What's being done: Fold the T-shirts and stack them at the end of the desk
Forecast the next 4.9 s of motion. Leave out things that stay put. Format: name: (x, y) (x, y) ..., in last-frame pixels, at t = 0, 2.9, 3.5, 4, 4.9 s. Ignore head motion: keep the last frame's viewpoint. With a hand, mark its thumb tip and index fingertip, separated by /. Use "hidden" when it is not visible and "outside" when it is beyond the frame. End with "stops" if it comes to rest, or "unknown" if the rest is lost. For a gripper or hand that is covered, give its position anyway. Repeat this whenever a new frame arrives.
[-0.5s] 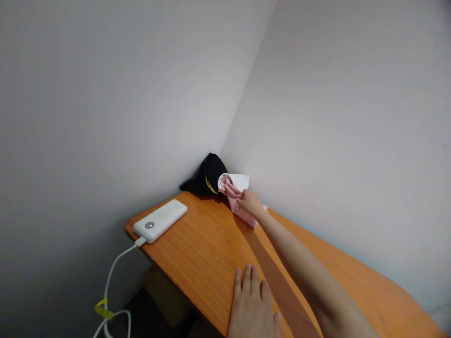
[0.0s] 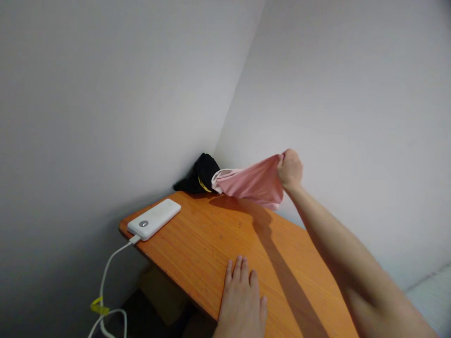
pink T-shirt: (255, 184) outside hidden hidden hidden
white T-shirt: (218, 177) hidden (200, 175) stops

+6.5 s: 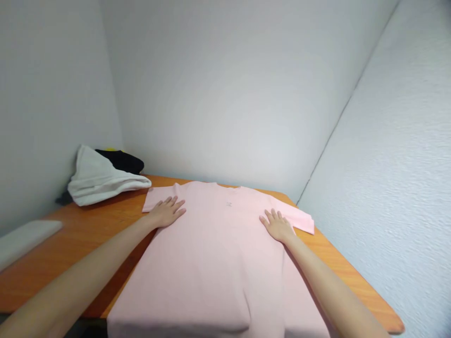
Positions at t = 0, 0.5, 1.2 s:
left hand: (184, 210)/(184, 202) (186, 206)/(187, 198) (193, 261)/(194, 236)
right hand: (261, 220)/(266, 212) (265, 213)/(269, 207) (284, 265)/(287, 245)

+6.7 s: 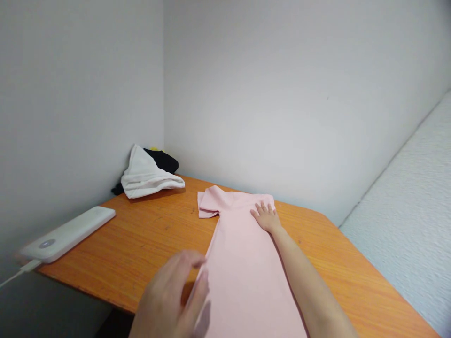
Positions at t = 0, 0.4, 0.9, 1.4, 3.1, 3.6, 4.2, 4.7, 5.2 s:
pink T-shirt: (243, 263) (239, 254) (241, 244) (239, 243) (250, 245) (250, 249) (246, 268) (243, 282) (260, 319)
right hand: (252, 212)/(256, 205) (251, 212)/(257, 205) (252, 211)/(257, 205) (238, 192)/(236, 192) (211, 228)/(227, 214) (209, 272)/(204, 250) (242, 262)/(251, 230) (254, 256)/(261, 233) outside/(323, 336)

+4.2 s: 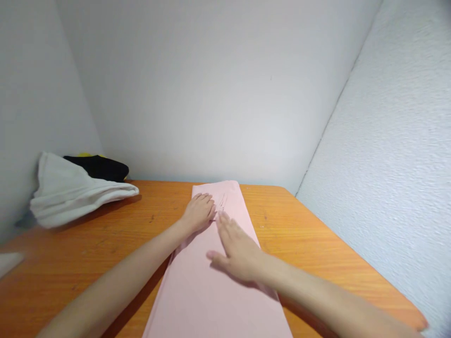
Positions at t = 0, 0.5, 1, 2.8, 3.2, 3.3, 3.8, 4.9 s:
pink T-shirt: (215, 263) (216, 276) (221, 322) (234, 288) (222, 240) (221, 241) (223, 245) (223, 230)
left hand: (216, 208)/(216, 205) (212, 223)/(213, 212) outside/(177, 290) unknown
right hand: (207, 260)/(215, 222) (222, 247)/(229, 221) outside/(284, 305) (328, 311)/(296, 286) (248, 210)/(252, 212) (247, 214)/(252, 215) (234, 217)/(240, 201) (282, 261)/(286, 258)

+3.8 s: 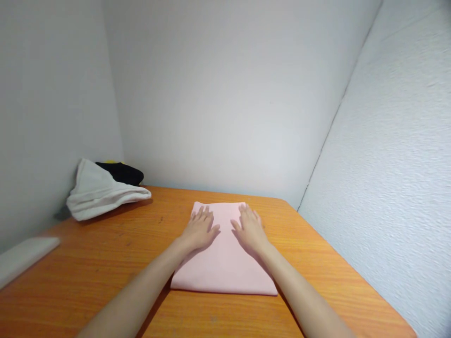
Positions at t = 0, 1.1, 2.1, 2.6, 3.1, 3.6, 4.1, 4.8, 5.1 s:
pink T-shirt: (223, 252) (223, 237) (311, 246) (283, 222) stops
white T-shirt: (99, 192) (99, 192) (99, 192) (99, 192) (99, 192) (90, 194) (169, 220) (197, 290) (188, 334)
left hand: (217, 227)/(212, 214) (226, 269)/(215, 252) (349, 315)/(313, 274) (157, 261)/(152, 240) (101, 275)/(94, 255) (100, 276)/(94, 255) (100, 275)/(93, 256) outside (159, 324)/outside
right hand: (233, 222)/(240, 209) (274, 264)/(278, 263) unknown

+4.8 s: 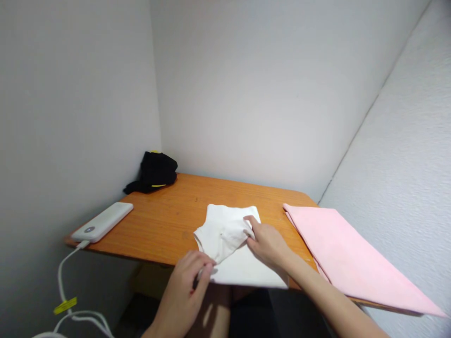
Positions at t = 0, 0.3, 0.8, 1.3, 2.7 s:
white T-shirt: (236, 244) (233, 267) (241, 255) (240, 264) (229, 256)
left hand: (208, 266)/(214, 269) (216, 256)/(216, 273) (216, 264)/(218, 276) (249, 323)/(239, 316) (109, 164)/(109, 158)
right hand: (247, 238)/(245, 225) (234, 235)/(236, 241) (215, 269)/(219, 275) (235, 301)/(241, 313) (403, 212)/(399, 204)

